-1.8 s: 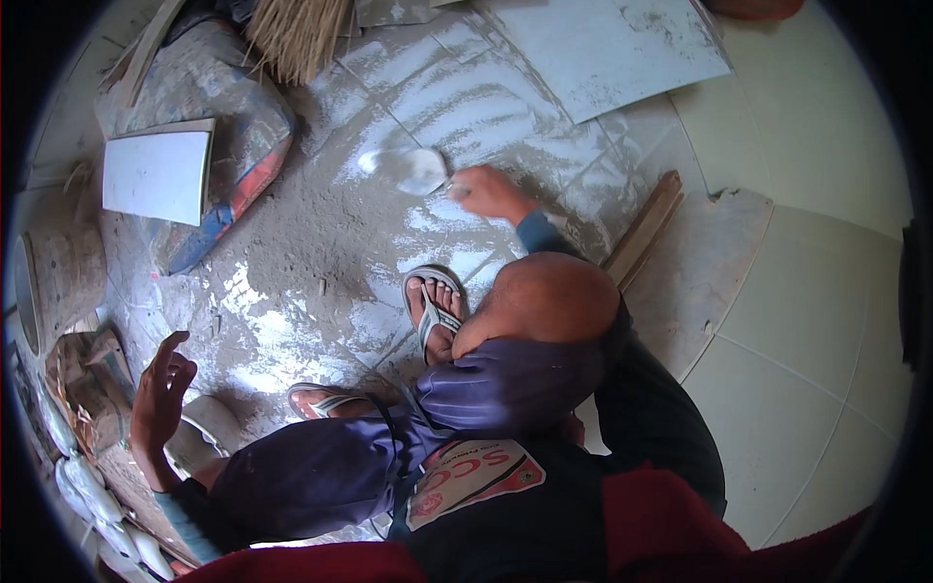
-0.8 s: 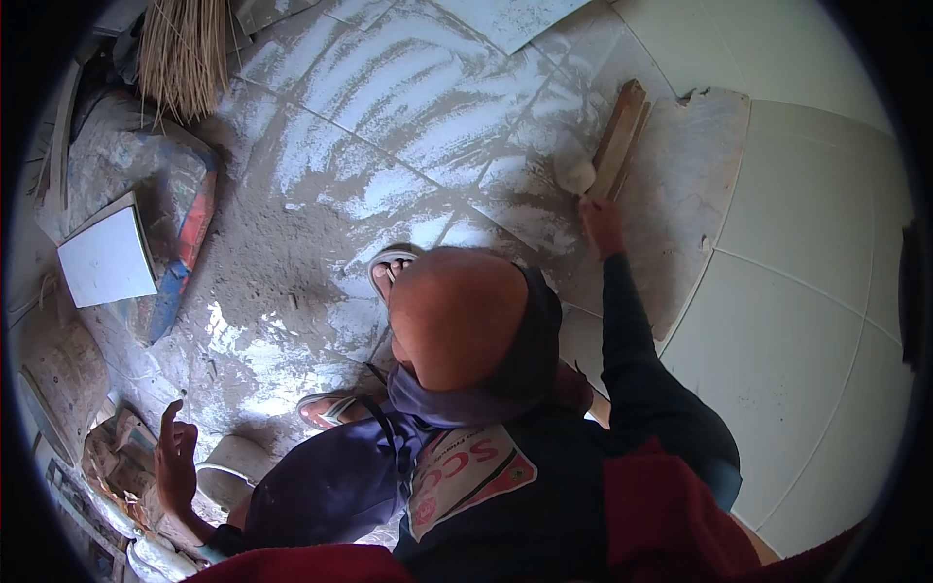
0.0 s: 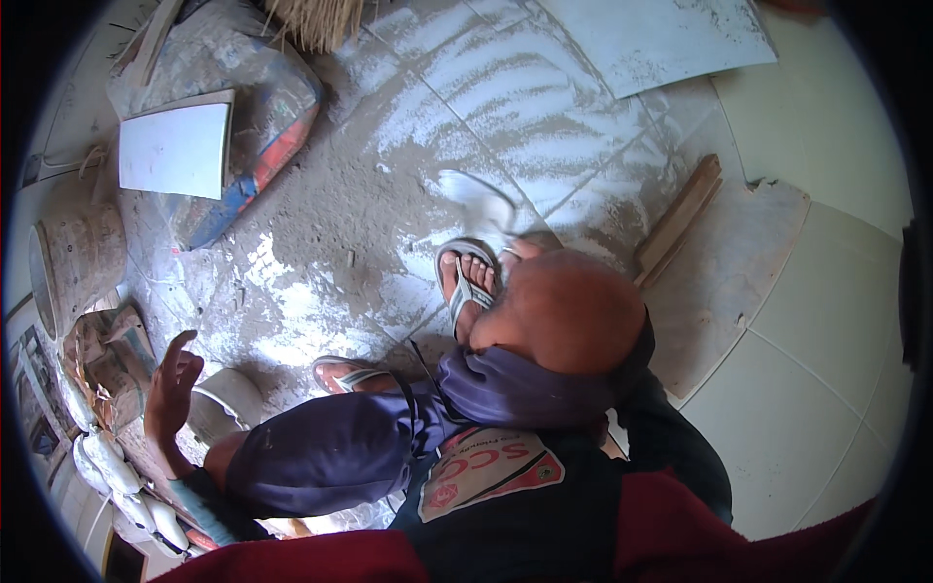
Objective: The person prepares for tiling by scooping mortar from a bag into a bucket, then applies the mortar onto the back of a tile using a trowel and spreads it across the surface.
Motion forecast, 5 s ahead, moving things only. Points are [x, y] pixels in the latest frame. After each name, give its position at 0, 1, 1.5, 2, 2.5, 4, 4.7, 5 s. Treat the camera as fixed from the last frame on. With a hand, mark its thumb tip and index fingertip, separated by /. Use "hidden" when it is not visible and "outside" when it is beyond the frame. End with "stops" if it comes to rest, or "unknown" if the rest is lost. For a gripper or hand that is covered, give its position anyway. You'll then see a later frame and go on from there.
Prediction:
metal trowel with wooden handle: [485, 204] [506, 15] [443, 15] [385, 70] [394, 104] [300, 242] [196, 350] [401, 155]
small gray mortar bucket: [223, 410] [223, 410] [223, 410] [223, 410] [223, 410] [236, 400] [228, 344] [220, 353]
left hand: [197, 358]/[192, 330] [205, 422]/[200, 406] [202, 416]/[197, 400] [206, 426]/[200, 410] [224, 454]/[213, 435] [256, 449]/[242, 447] [232, 399]/[224, 395] [233, 411]/[219, 405]
right hand: [513, 248]/[520, 245] [533, 33]/[540, 44] [470, 19]/[480, 28] [425, 65]/[432, 55] [437, 106]/[438, 97] [336, 242]/[351, 241] [237, 327]/[218, 324] [443, 184]/[461, 175]

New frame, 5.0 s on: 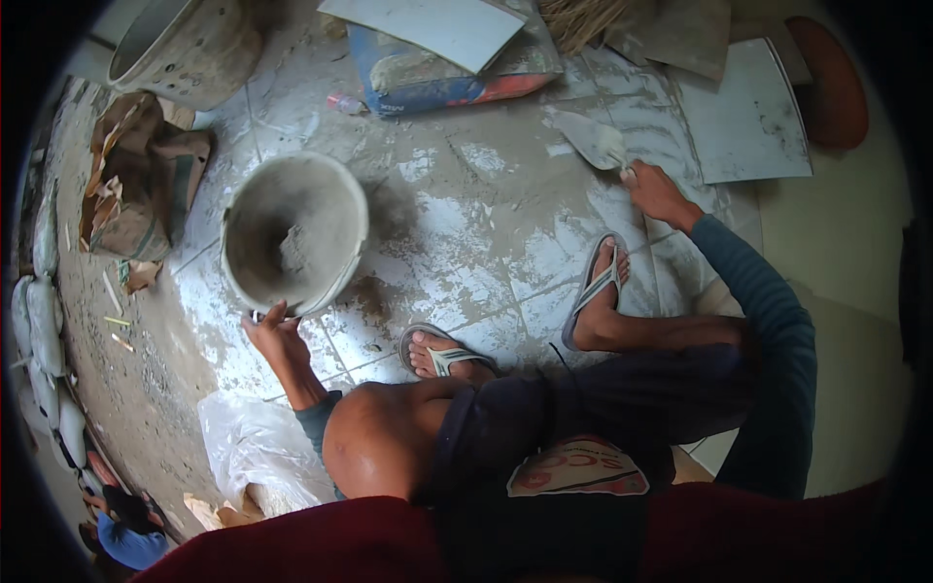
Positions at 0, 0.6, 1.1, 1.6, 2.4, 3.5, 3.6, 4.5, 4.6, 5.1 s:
metal trowel with wooden handle: [598, 144] [455, 188] [349, 174] [268, 238] [550, 142] [604, 103] [601, 100] [614, 136] [669, 152] [524, 140]
small gray mortar bucket: [294, 236] [274, 254] stops
left hand: [280, 305]/[255, 295] [249, 316]/[240, 319] [373, 272]/[376, 272] [203, 329]/[218, 327] [259, 310]/[244, 305] [355, 142]/[342, 97] [360, 143]/[344, 97] [304, 178]/[287, 132] [272, 199]/[246, 158] [233, 246]/[201, 221]
right hand: [624, 175]/[630, 177] [478, 220]/[483, 222] [401, 194]/[418, 202] [318, 251]/[325, 238] [565, 158]/[565, 171] [621, 124]/[628, 132] [621, 121]/[626, 129] [628, 171]/[629, 177] [663, 175]/[663, 183] [553, 169]/[556, 173]

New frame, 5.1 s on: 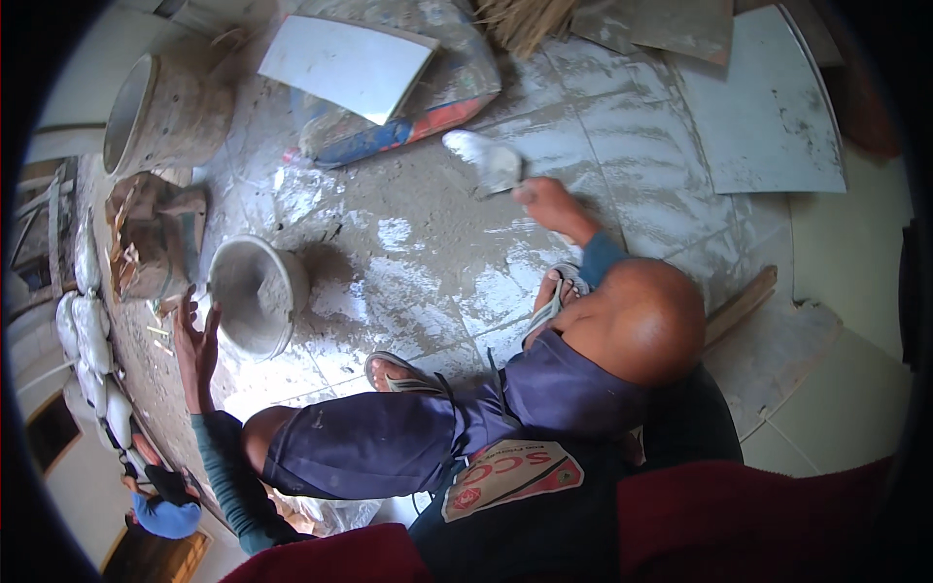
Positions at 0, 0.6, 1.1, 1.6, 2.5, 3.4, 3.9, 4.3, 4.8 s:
metal trowel with wooden handle: [491, 163] [489, 158] [525, 160] [508, 162] [438, 177] [504, 188] [339, 199] [250, 263] [452, 135]
small gray mortar bucket: [257, 296] [257, 296] [257, 296] [257, 296] [257, 296] [257, 296] [257, 296] [262, 281] [269, 270]
left hand: [216, 308]/[194, 288] [265, 369]/[266, 370] [259, 376]/[260, 375] [224, 369]/[217, 366] [261, 359]/[265, 358] [311, 388]/[313, 380] [300, 373]/[301, 363] [289, 327]/[294, 324] [292, 321]/[283, 320]
right hand: [523, 194]/[531, 195] [512, 174]/[522, 187] [541, 181]/[548, 196] [529, 184]/[541, 199] [489, 174]/[502, 184] [517, 204]/[524, 218] [373, 211]/[394, 218] [281, 240]/[278, 227] [488, 153]/[506, 162]

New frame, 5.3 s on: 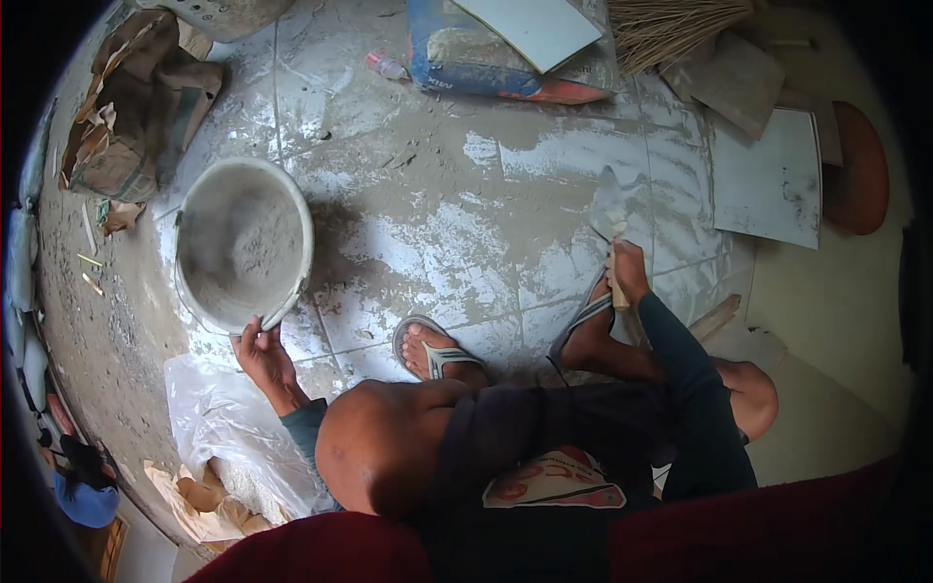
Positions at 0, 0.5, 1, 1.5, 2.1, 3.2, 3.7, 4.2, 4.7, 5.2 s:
metal trowel with wooden handle: [608, 214] [389, 168] [267, 158] [230, 230] [563, 153] [275, 149] [650, 189] [465, 194] [251, 215] [312, 104]
small gray mortar bucket: [243, 245] [248, 233] [246, 237] [246, 237] [246, 237] [208, 278] [224, 261] [220, 270] [226, 263] [218, 269]
left hand: [253, 319]/[240, 309] [246, 318]/[243, 310] [230, 280]/[206, 273] [221, 248]/[213, 248] [110, 330]/[109, 347] [209, 345]/[197, 347] [223, 330]/[222, 324] [212, 341]/[220, 323] [229, 341]/[228, 328] [231, 354]/[238, 339]
right hand: [618, 237]/[611, 250] [411, 190]/[424, 202] [314, 178]/[344, 183] [276, 252]/[301, 244] [578, 199]/[577, 206] [324, 191]/[341, 193] [641, 217]/[637, 225] [488, 233]/[497, 239] [294, 248]/[307, 239] [349, 159]/[367, 155]

